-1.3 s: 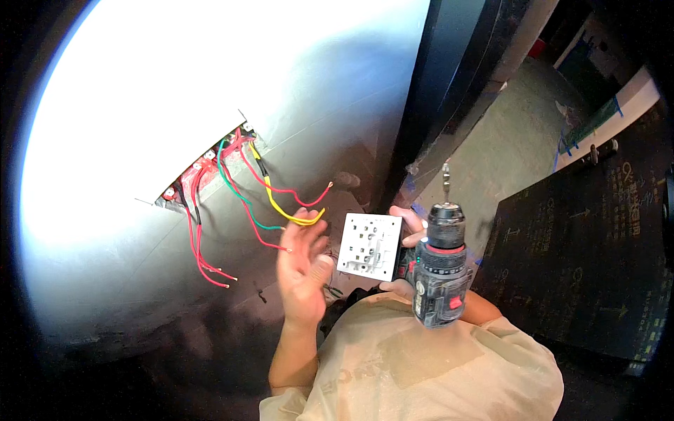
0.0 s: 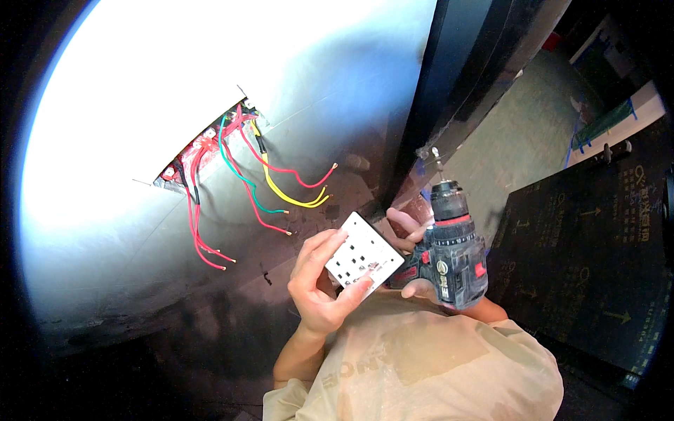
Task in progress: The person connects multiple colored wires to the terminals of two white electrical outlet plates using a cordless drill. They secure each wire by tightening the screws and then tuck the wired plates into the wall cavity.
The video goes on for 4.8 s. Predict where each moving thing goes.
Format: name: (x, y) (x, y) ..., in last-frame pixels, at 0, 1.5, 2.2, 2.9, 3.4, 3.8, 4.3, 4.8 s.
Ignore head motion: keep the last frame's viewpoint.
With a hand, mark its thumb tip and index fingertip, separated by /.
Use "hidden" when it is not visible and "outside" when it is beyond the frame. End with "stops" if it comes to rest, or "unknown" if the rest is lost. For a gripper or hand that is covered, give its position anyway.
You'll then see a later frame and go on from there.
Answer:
cordless drill: (454, 256) (421, 216) (437, 216) (421, 216) (441, 212) (434, 191) (468, 270) (464, 264)
white outlet plate: (361, 257) (348, 241) (365, 242) (356, 251) (373, 256) (373, 257) (356, 241) (355, 243)
pair of yellow wires: (274, 186) (261, 194) (276, 185) (275, 188) (294, 192) (289, 191) (264, 183) (269, 187)
left hand: (363, 281)/(342, 234) (314, 251)/(321, 234) (344, 247)/(341, 229) (333, 245)/(329, 234) (364, 251)/(361, 238) (363, 263)/(361, 248) (344, 246)/(340, 234) (345, 248)/(343, 234)
right hand: (404, 302)/(410, 240) (377, 272)/(373, 216) (395, 278)/(390, 221) (384, 278)/(377, 222) (406, 280)/(393, 220) (406, 233)/(398, 198) (452, 304)/(453, 277) (454, 299)/(452, 275)

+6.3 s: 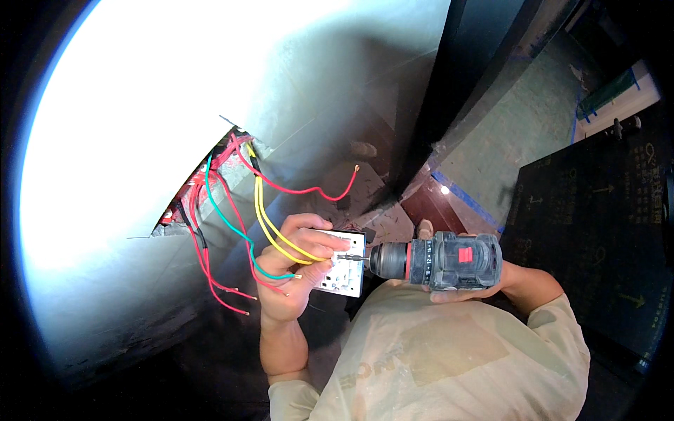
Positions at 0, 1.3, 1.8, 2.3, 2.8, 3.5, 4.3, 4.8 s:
cordless drill: (444, 262) (427, 274) (424, 269) (426, 248) (401, 274) (420, 240) (422, 268) (431, 286)
white outlet plate: (336, 263) (329, 269) (330, 265) (341, 292) (339, 284) (349, 255) (348, 253) (354, 254)
pair of yellow wires: (262, 218) (264, 220) (264, 217) (256, 229) (263, 228) (276, 214) (272, 219) (263, 223)
left hand: (333, 263)/(328, 254) (324, 264)/(321, 259) (326, 265)/(322, 260) (318, 299)/(320, 243) (334, 298)/(322, 266) (335, 264)/(332, 224) (323, 244)/(322, 239) (315, 257)/(312, 246)
right hand: (435, 305)/(428, 279) (432, 297)/(409, 268) (430, 296)/(414, 272) (385, 267)/(374, 244) (370, 263)/(364, 247) (369, 267)/(370, 238) (366, 276)/(366, 250) (370, 283)/(380, 255)

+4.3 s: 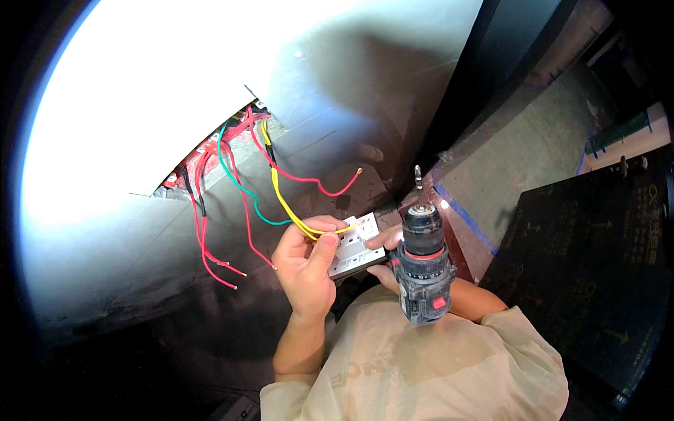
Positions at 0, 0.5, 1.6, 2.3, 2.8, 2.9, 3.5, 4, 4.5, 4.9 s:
cordless drill: (424, 272) (432, 290) (410, 309) (412, 310) (408, 316) (406, 320) (450, 279) (439, 266) stops
white outlet plate: (353, 246) (359, 248) (353, 246) (353, 246) (357, 246) (353, 247) (333, 246) (330, 248) stops
pair of yellow wires: (282, 200) (274, 201) (277, 206) (275, 202) (272, 198) (271, 200) (257, 206) (257, 203) stops
left hand: (330, 233)/(329, 228) (321, 243)/(320, 232) (322, 258)/(309, 246) (340, 253)/(331, 241) (336, 254)/(350, 241) (333, 258)/(345, 244) (325, 271)/(327, 256) (324, 277)/(325, 260) stops
right hand: (367, 273)/(371, 246) (370, 280)/(385, 252) (365, 279)/(394, 272) (365, 281)/(396, 277) (364, 280)/(395, 279) (363, 286)/(396, 283) (440, 322)/(429, 301) (437, 315)/(419, 294) (434, 315)/(423, 294) (432, 313)/(425, 298)

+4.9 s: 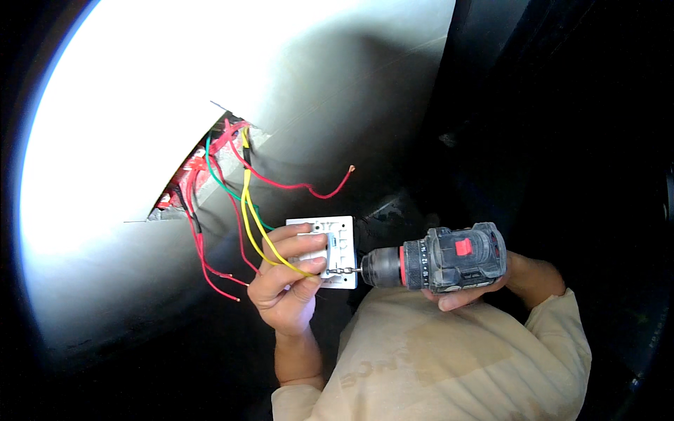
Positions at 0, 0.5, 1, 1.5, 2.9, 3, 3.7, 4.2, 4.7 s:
cordless drill: (442, 261) (442, 257) (436, 258) (434, 267) (501, 279) (509, 284) (564, 241) (576, 242) (566, 202)
white outlet plate: (322, 253) (321, 255) (320, 261) (321, 267) (320, 240) (335, 237) (376, 212) (394, 238) (362, 250)
pair of yellow wires: (247, 213) (247, 216) (243, 219) (244, 216) (241, 195) (263, 207) (322, 181) (349, 205) (340, 188)
left hand: (326, 281)/(323, 262) (327, 281)/(323, 264) (335, 281)/(322, 268) (333, 282)/(319, 273) (292, 259)/(290, 259) (310, 246)/(308, 247) (362, 199)/(354, 188) (383, 246)/(368, 219) (374, 256)/(334, 256)
right hand: (440, 311)/(432, 295) (440, 307)/(431, 293) (431, 307)/(425, 292) (428, 305)/(417, 285) (476, 310)/(473, 275) (487, 309)/(490, 274) (554, 268)/(549, 253) (564, 269)/(561, 249) (563, 237)/(551, 220)

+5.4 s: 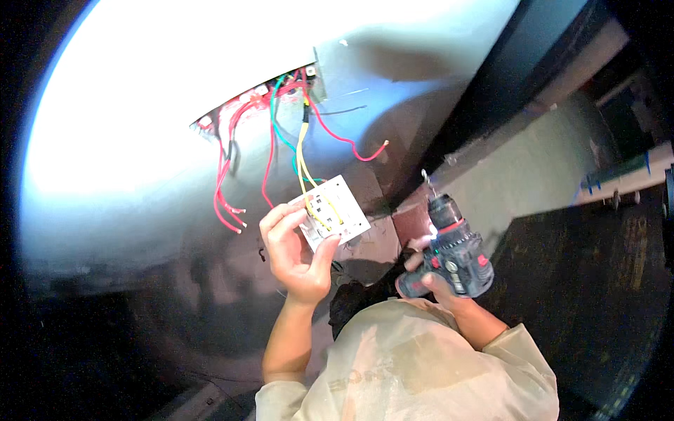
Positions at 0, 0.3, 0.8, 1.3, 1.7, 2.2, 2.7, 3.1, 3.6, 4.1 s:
cordless drill: (457, 255) (404, 260) (430, 237) (418, 280) (401, 287) (397, 284) (393, 291) (395, 290) (431, 243) (419, 229)
white outlet plate: (333, 214) (348, 221) (365, 216) (336, 203) (340, 203) (335, 205) (328, 214) (325, 215) (343, 209) (356, 218)
pair of yellow wires: (301, 163) (317, 144) stops
left hand: (333, 236)/(304, 213) (338, 250)/(330, 218) (304, 226)/(324, 202) (317, 197)/(328, 171) (316, 185)/(328, 167) (316, 196)/(320, 181) (318, 211)/(312, 194) (316, 214)/(306, 197) (307, 182)/(341, 167) (318, 183)/(360, 167)
right hand: (417, 283)/(420, 245) (370, 268)/(379, 216) (380, 260)/(392, 207) (382, 297)/(401, 245) (383, 306)/(394, 251) (380, 303)/(388, 246) (381, 313)/(385, 250) (384, 311)/(385, 248) (376, 261)/(397, 211) (358, 257)/(379, 202)

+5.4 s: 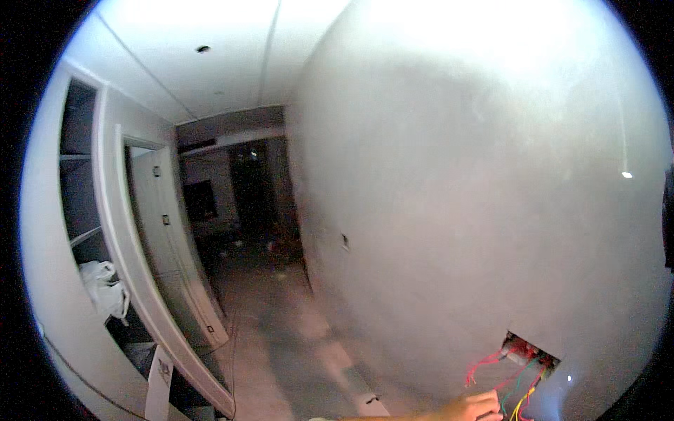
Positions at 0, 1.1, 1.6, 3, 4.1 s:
white outlet plate: hidden (508, 406) (508, 406) outside outside
kinked red wire: (522, 396) (522, 396) (522, 396) (533, 378) (531, 382)
left hand: (500, 420)/(494, 419) (350, 383)/(347, 381) outside/(449, 411) (527, 407)/(523, 410) (514, 405)/(512, 406)
right hand: (475, 380)/(495, 366) outside outside outside outside

